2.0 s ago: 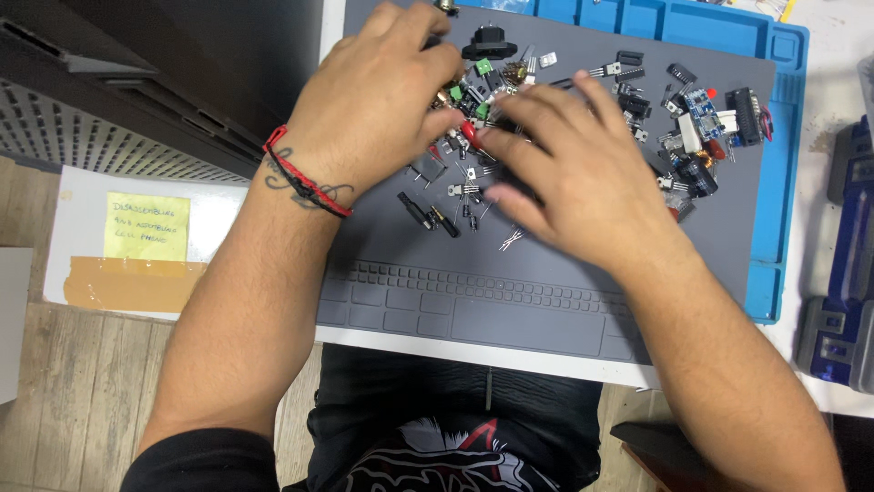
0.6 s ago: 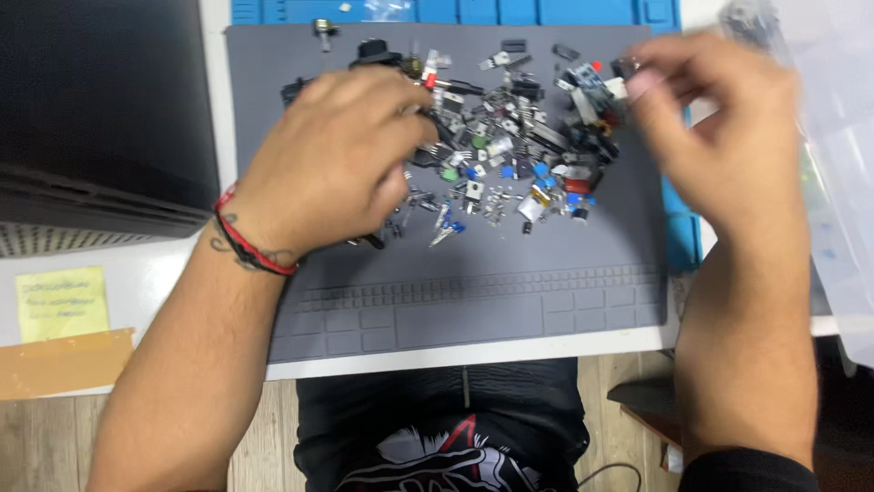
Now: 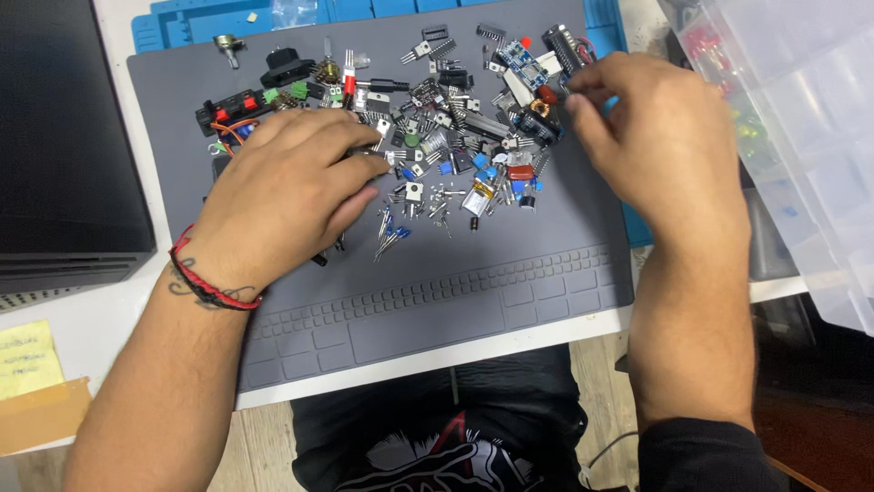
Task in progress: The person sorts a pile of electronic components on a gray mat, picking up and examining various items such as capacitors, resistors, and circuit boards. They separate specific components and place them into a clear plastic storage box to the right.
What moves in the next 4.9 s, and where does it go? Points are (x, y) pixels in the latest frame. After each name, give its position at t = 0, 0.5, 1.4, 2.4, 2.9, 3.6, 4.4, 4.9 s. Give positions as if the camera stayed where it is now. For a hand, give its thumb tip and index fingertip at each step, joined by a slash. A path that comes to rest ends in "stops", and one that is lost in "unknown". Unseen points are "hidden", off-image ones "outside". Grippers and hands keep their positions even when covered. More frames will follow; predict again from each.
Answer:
blue LED with long leads: hidden hidden hidden (441, 158) (411, 170) (422, 182) stops
left hand: (374, 190)/(380, 166) (374, 183)/(399, 175) (400, 186)/(399, 163) (420, 181)/(397, 127) (407, 176)/(408, 166) (413, 183)/(407, 184) (405, 183)/(403, 186) (407, 183)/(398, 190)
right hand: (578, 105)/(577, 90) (581, 104)/(588, 97) (597, 37)/(595, 46) (439, 164)/(428, 151) (432, 179)/(442, 144) (430, 180)/(434, 178) (428, 172)/(448, 161) (429, 174)/(453, 165)

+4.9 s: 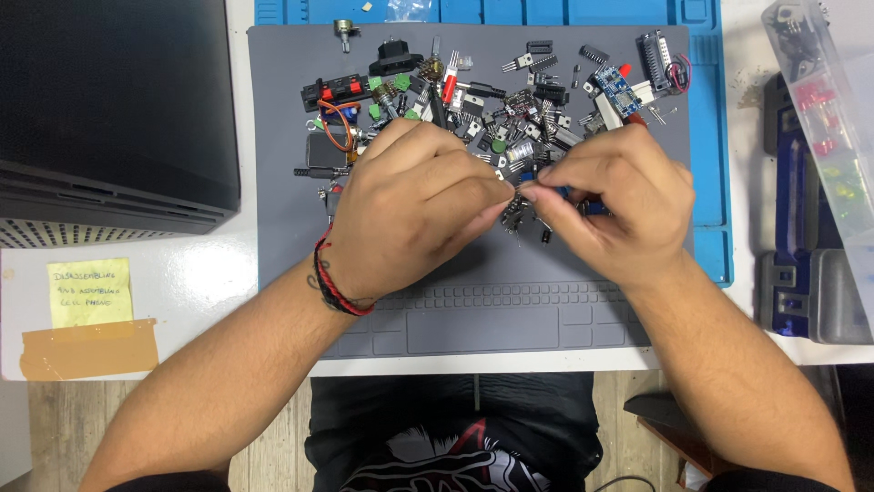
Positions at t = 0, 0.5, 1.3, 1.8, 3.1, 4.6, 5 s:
small blue circuit board: (616, 89) (616, 89) (616, 89) (616, 89) (616, 89) (569, 80) (568, 72)
large black cylindrical capacitor: (625, 152) (625, 152) (625, 152) (625, 152) (625, 152) (548, 119) (554, 115)
left hand: (508, 187)/(499, 192) (504, 185)/(493, 194) (503, 177)/(495, 192) (476, 168)/(499, 150) (482, 202)/(500, 181) (486, 229)/(481, 187) (471, 209)/(466, 168)
right hand: (522, 182)/(550, 176) (531, 180)/(538, 181) (523, 182)/(542, 165) (524, 201)/(537, 204) (659, 127)/(661, 119) (548, 171)/(567, 112) (605, 125)/(607, 112)

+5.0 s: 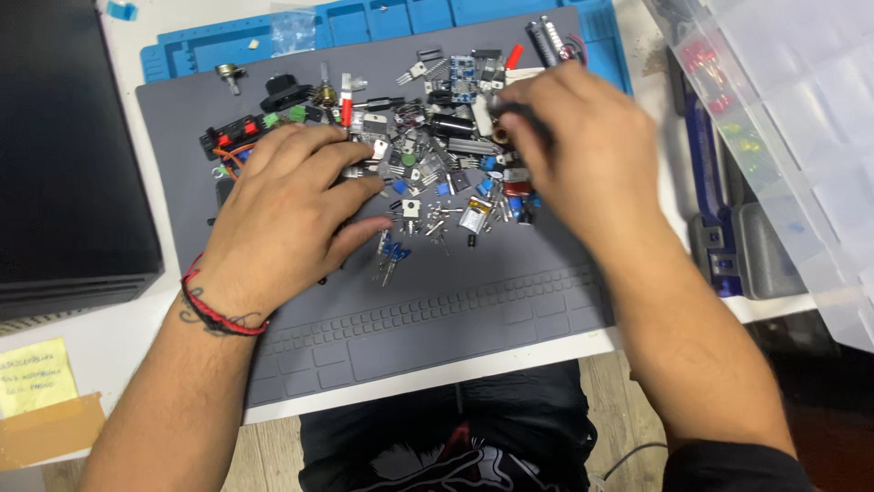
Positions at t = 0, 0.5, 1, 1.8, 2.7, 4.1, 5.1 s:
copper toroid inductor: (503, 133) (511, 105) stops
left hand: (391, 226)/(380, 186) (325, 159)/(318, 137) (311, 143)/(316, 129) (344, 165)/(344, 151) (415, 220)/(408, 199) (193, 115)/(211, 76) (191, 125)/(206, 69)
right hand: (505, 120)/(504, 107) (526, 154)/(492, 138) (568, 182)/(561, 145) (553, 219)/(536, 209) (433, 213)/(444, 193) (400, 274)/(389, 251) (394, 262)/(401, 246)

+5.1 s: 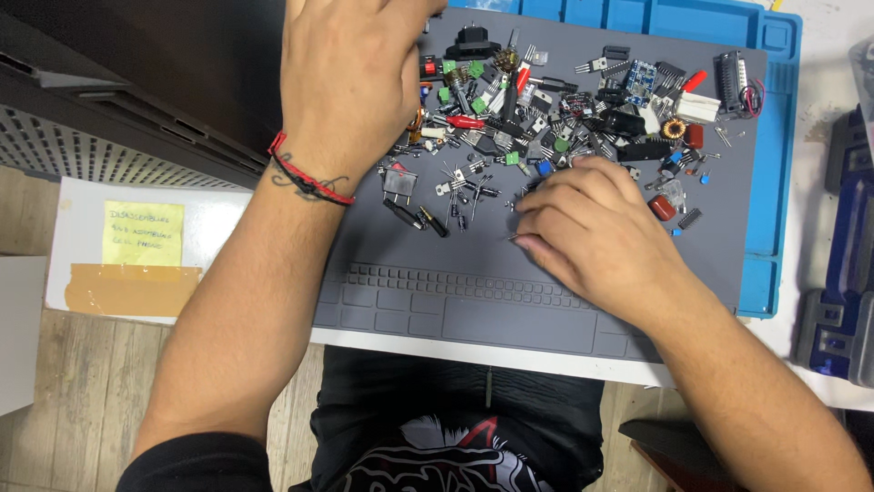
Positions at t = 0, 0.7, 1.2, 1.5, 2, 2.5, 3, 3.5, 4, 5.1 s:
small blue circuit board: (639, 81) (639, 81) (639, 81) (639, 81) (639, 81) (639, 81) (639, 81) (604, 111) (591, 139) hidden
large black cylindrical capacitor: (624, 122) (624, 122) (624, 122) (624, 122) hidden hidden hidden (704, 103) (696, 107) (696, 107)
left hand: (394, 49)/(441, 0) (533, 137)/(553, 122) (476, 69)/(496, 56) (452, 62)/(476, 39) (509, 159)/(528, 141) (503, 165)/(497, 150) (500, 159)/(503, 148) (505, 170)/(505, 143) (503, 173)/(504, 145) (380, 26)/outside
right hand: (514, 240)/(527, 227) (615, 151)/(623, 147) (509, 236)/(520, 233) (581, 186)/(591, 172) (639, 159)/(601, 126) (690, 136)/(676, 100) (702, 130)/(687, 90) (628, 175)/(599, 145) (585, 196)/(591, 178) (567, 185)/(556, 133)

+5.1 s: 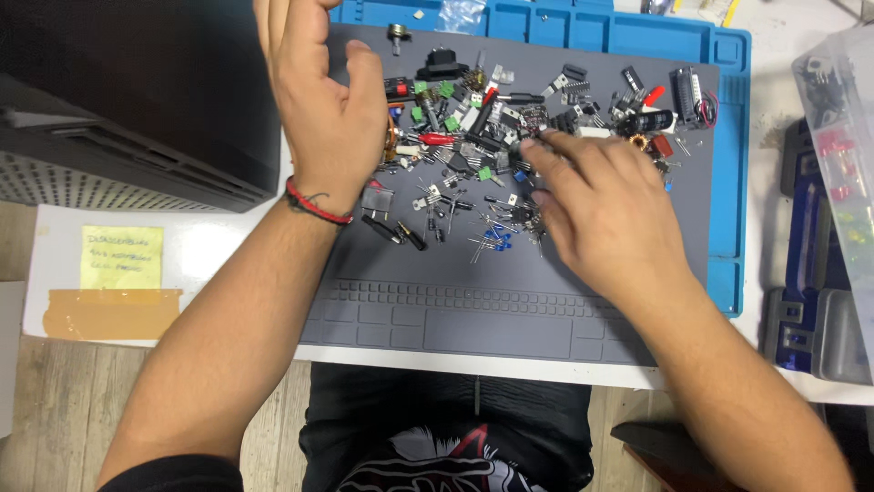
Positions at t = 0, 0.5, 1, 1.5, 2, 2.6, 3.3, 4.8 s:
blue LED with long leads: hidden hidden hidden hidden hidden hidden (541, 127) (523, 123)
left hand: (350, 50)/(352, 23) (341, 40)/(348, 19) (425, 118)/(458, 90) (462, 133)/(440, 128) (464, 86)/(470, 81) (488, 99)/(480, 99) (530, 132)/(530, 90) (523, 134)/(533, 109)
right hand: (539, 194)/(526, 145) (501, 175)/(492, 145) (513, 162)/(521, 131) (506, 145)/(509, 120) (536, 128)/(528, 115) (543, 124)/(546, 97) (540, 140)/(549, 96) (551, 136)/(564, 138)

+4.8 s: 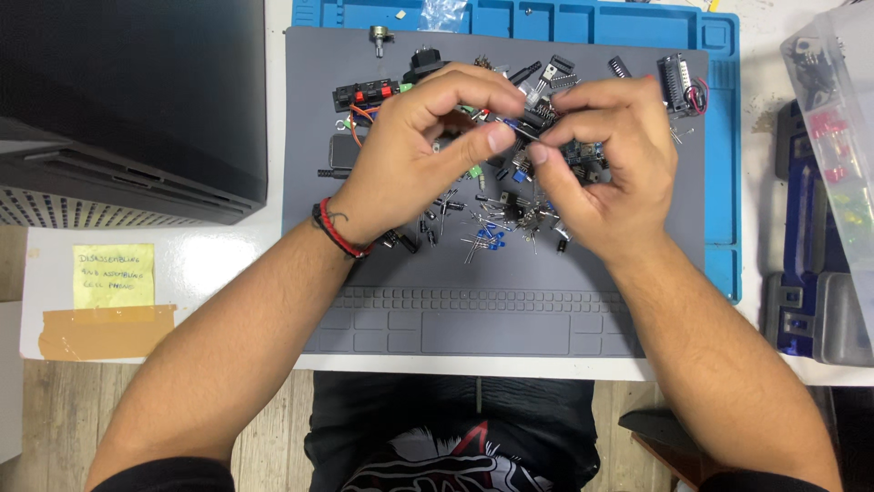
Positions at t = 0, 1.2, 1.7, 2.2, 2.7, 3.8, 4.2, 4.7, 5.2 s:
blue LED with long leads: (509, 124) hidden outside hidden hidden hidden hidden hidden hidden
black and red speaker terminal: (366, 94) (366, 94) (366, 94) hidden hidden (371, 88) (366, 97) (382, 85) (386, 95)
red alligator clip: hidden hidden hidden hidden hidden (402, 136) (374, 144) (398, 151) hidden
left hand: (509, 136)/(518, 110) (485, 115)/(511, 110) (467, 126)/(516, 130) (450, 117)/(504, 118) (389, 85)/(451, 64) (380, 132)/(380, 100) (341, 175)/(349, 150) (370, 148)/(390, 87) (419, 142)/(387, 135)
right hand: (538, 137)/(551, 137) (802, 122)/(816, 126) outside outside (517, 257)/(515, 230) (489, 237)/(491, 224) stops

